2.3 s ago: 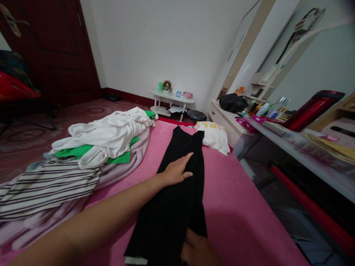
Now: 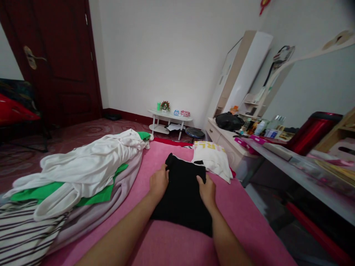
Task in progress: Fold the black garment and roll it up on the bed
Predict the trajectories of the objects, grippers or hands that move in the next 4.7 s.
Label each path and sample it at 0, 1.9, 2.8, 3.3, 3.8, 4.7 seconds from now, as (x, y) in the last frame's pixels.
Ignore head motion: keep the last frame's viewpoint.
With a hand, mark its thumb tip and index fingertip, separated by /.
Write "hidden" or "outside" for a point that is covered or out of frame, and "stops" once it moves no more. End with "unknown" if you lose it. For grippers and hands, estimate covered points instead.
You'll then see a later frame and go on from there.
black sleeveless dress: (183, 195) (183, 195) (172, 166) stops
left hand: (168, 170)/(167, 166) (175, 168)/(164, 155) (165, 166)/(157, 157) (161, 167)/(154, 165) (157, 164)/(156, 169) (164, 168)/(155, 161)
right hand: (199, 175)/(199, 172) (196, 163)/(199, 159) (190, 169)/(192, 163) (190, 171)/(185, 167) (167, 183)/(164, 170) (186, 172)/(191, 164)

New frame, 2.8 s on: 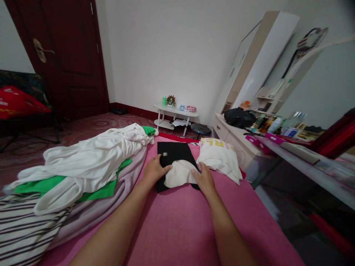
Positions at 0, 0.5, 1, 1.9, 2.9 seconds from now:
left hand: (169, 164)/(162, 153) (165, 164)/(159, 161) (162, 161)/(160, 166) (168, 166)/(159, 158) unknown
right hand: (196, 168)/(199, 161) (196, 170)/(191, 165) (172, 181)/(169, 168) (192, 171)/(197, 162) (188, 173)/(191, 166)

